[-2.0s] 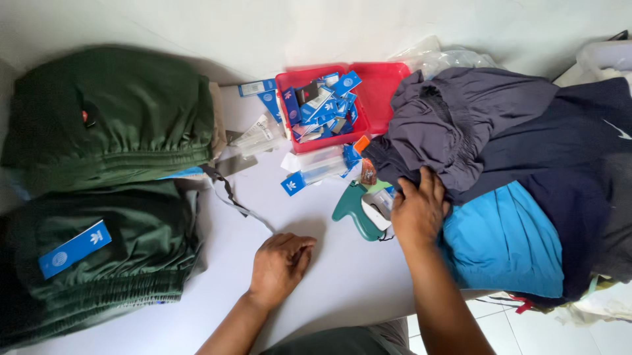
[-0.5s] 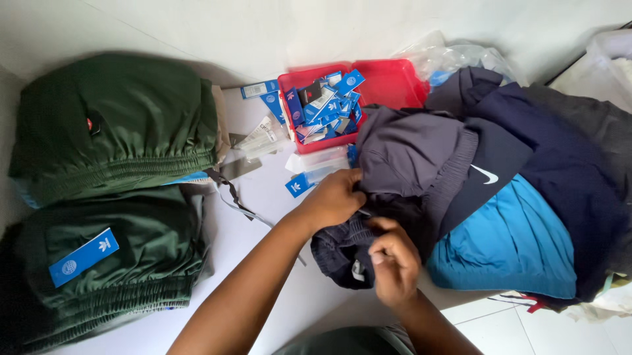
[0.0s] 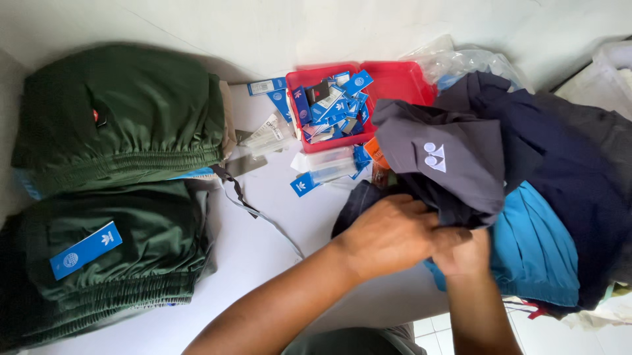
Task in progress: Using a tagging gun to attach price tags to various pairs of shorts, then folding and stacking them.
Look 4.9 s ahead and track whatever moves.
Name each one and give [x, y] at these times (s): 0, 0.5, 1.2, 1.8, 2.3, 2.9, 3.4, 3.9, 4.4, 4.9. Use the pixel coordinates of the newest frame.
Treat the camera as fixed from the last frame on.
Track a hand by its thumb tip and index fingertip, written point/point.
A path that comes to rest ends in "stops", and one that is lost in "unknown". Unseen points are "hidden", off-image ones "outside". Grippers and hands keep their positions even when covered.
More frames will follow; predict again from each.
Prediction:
dark navy shorts with white swoosh: [380, 202] [395, 227] [360, 237] [289, 213] [262, 171] [274, 255] [275, 249] [299, 302] [293, 180] [287, 276]
gray shorts with white logo: [444, 163] [462, 182] [427, 159] [406, 165] stops
left hand: [447, 236]/[462, 240] [367, 215]/[407, 215] [308, 242]/[307, 213] [232, 219]/[169, 116] [192, 185]/[128, 106] [172, 337]/[185, 259] [224, 337]/[214, 314] [159, 303]/[178, 309] [147, 188]/[149, 180] [182, 349]/outside
right hand: [450, 218]/[436, 222] [514, 197]/[505, 207] [444, 197]/[456, 185] [437, 214]/[441, 207] [349, 184]/[347, 162] [365, 249]/[355, 237] [349, 294]/[340, 284] [434, 248]/[404, 246] [423, 135]/[388, 127] [404, 276]/[380, 279]

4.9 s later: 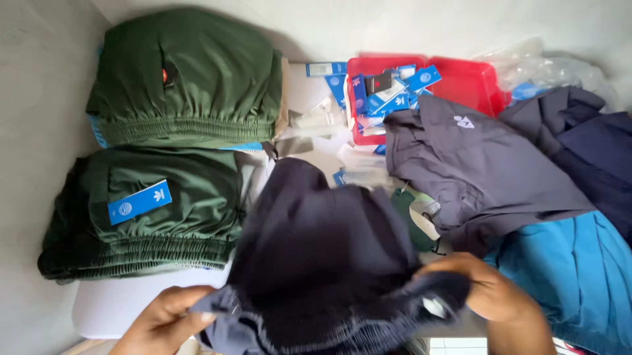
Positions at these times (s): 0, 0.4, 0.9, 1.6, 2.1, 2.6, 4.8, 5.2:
dark navy shorts with white swoosh: [326, 261] [326, 236] [320, 238] [313, 247] [312, 246] [309, 247] [343, 247] [342, 245]
teal tagging gun: [413, 215] hidden hidden [410, 201] [439, 200] [441, 206] stops
left hand: [218, 310]/[225, 322] [235, 234]/[258, 221] [236, 269]/[227, 244] [247, 297]/[232, 285] [238, 293]/[235, 283] [239, 292]/[234, 285] [244, 309]/[237, 293] [262, 288]/[251, 284]
right hand: [450, 288]/[419, 285] [413, 209]/[396, 205] [396, 268]/[401, 225] [412, 244]/[412, 223] [447, 222]/[448, 203] [403, 271]/[408, 271] [478, 280]/[443, 278] [424, 264]/[416, 242]

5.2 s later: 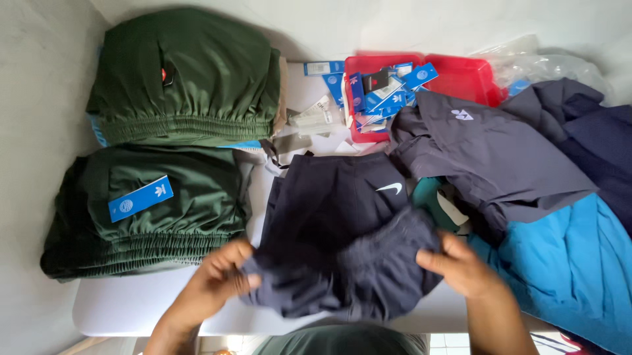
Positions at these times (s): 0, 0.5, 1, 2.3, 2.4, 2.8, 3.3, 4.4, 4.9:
dark navy shorts with white swoosh: [341, 242] [339, 212] [331, 228] [332, 223] stops
white folded price tag: hidden hidden hidden hidden hidden [375, 123] [390, 163] [370, 229] [366, 229]
left hand: [262, 284]/[251, 280] [273, 246]/[253, 204] [262, 259]/[250, 223] [343, 256]/[327, 206] [343, 255]/[327, 206] [355, 241]/[339, 236] [357, 238]/[345, 247] [348, 248]/[348, 233] [346, 248]/[343, 232]
right hand: [422, 259]/[415, 238] [402, 235]/[409, 213] [395, 237]/[413, 206] [353, 240]/[364, 208] [365, 217]/[367, 203] [379, 139]/[377, 132] [406, 168]/[404, 167] [377, 227]/[379, 212] [383, 223]/[375, 211]

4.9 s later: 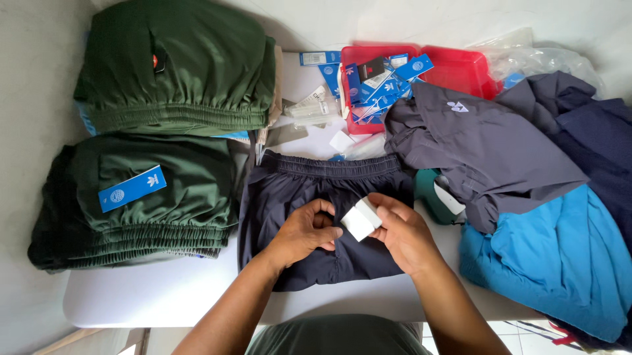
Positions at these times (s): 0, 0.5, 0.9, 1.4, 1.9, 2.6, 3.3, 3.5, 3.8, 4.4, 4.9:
white folded price tag: [360, 220] [357, 237] [365, 219] [360, 240] [376, 231] [353, 238] [354, 224] [359, 223] [361, 221] [368, 215] [359, 222]
left hand: [341, 239]/[338, 223] [343, 243]/[344, 215] [355, 242]/[350, 246] [342, 230]/[340, 247] [341, 240]/[343, 223] [340, 228]/[341, 230] [344, 249]/[346, 229] [340, 240]/[343, 229] [336, 224]/[339, 216] [341, 235]/[330, 211] [334, 217]/[332, 215]
right hand: [378, 214]/[369, 202] [367, 237]/[364, 213] [377, 212]/[385, 186] [367, 232]/[351, 234] [385, 226]/[391, 201] [355, 231]/[360, 215] [361, 229]/[364, 208] [364, 229]/[368, 221] [367, 226]/[372, 218] [375, 222]/[379, 211] [369, 220]/[368, 220]

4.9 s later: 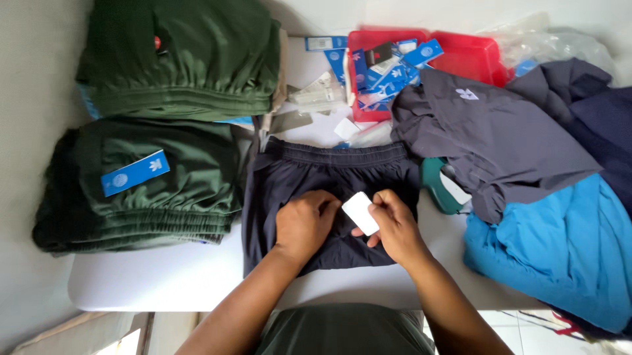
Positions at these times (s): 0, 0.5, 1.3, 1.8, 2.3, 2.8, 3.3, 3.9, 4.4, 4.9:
teal tagging gun: [440, 183] [440, 183] [440, 183] [440, 183] [440, 183] [434, 179] [447, 177] [424, 242] [408, 259] [412, 232]
white folded price tag: [361, 213] [374, 203] [367, 207] [343, 209] [341, 204] [343, 204] [342, 203] [342, 203] [342, 203] [362, 200]
left hand: [336, 208]/[334, 206] [333, 205]/[331, 203] [330, 209]/[331, 203] [329, 210]/[332, 204] [331, 212]/[330, 202] [329, 213]/[328, 203] [329, 212]/[328, 202] [329, 210]/[332, 204] [330, 211]/[331, 204] [346, 209]/[371, 174]
right hand: [372, 211]/[371, 210] [382, 201]/[382, 206] [376, 204]/[376, 207] [348, 205]/[345, 204] [353, 202]/[350, 201] [429, 208]/[447, 179] [447, 213]/[450, 188] [427, 240]/[407, 235] [414, 259]/[393, 262] [412, 256]/[413, 245]

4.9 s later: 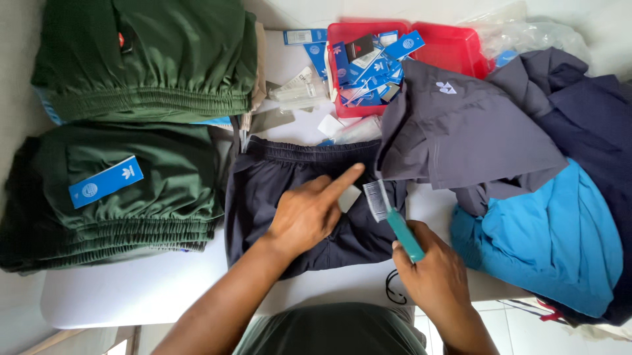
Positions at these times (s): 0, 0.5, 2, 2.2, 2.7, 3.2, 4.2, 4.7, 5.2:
teal tagging gun: [400, 229] [400, 222] [423, 201] [375, 215] [365, 213] [361, 214] [360, 214] [350, 226] [354, 225]
white folded price tag: [349, 198] hidden [340, 201] [332, 200] [331, 197] [345, 196] [348, 195] [336, 199] [342, 198]
left hand: [333, 209]/[357, 172] [353, 182]/[361, 178] [329, 210]/[330, 200] [331, 209]/[331, 201] stops
right hand: [401, 252]/[401, 241] [405, 248]/[405, 235] [407, 222]/[402, 205] [365, 237]/[362, 240] [352, 232]/[349, 234] [349, 231]/[351, 236] [347, 231]/[348, 229] [347, 233]/[347, 224] [344, 229]/[347, 221]

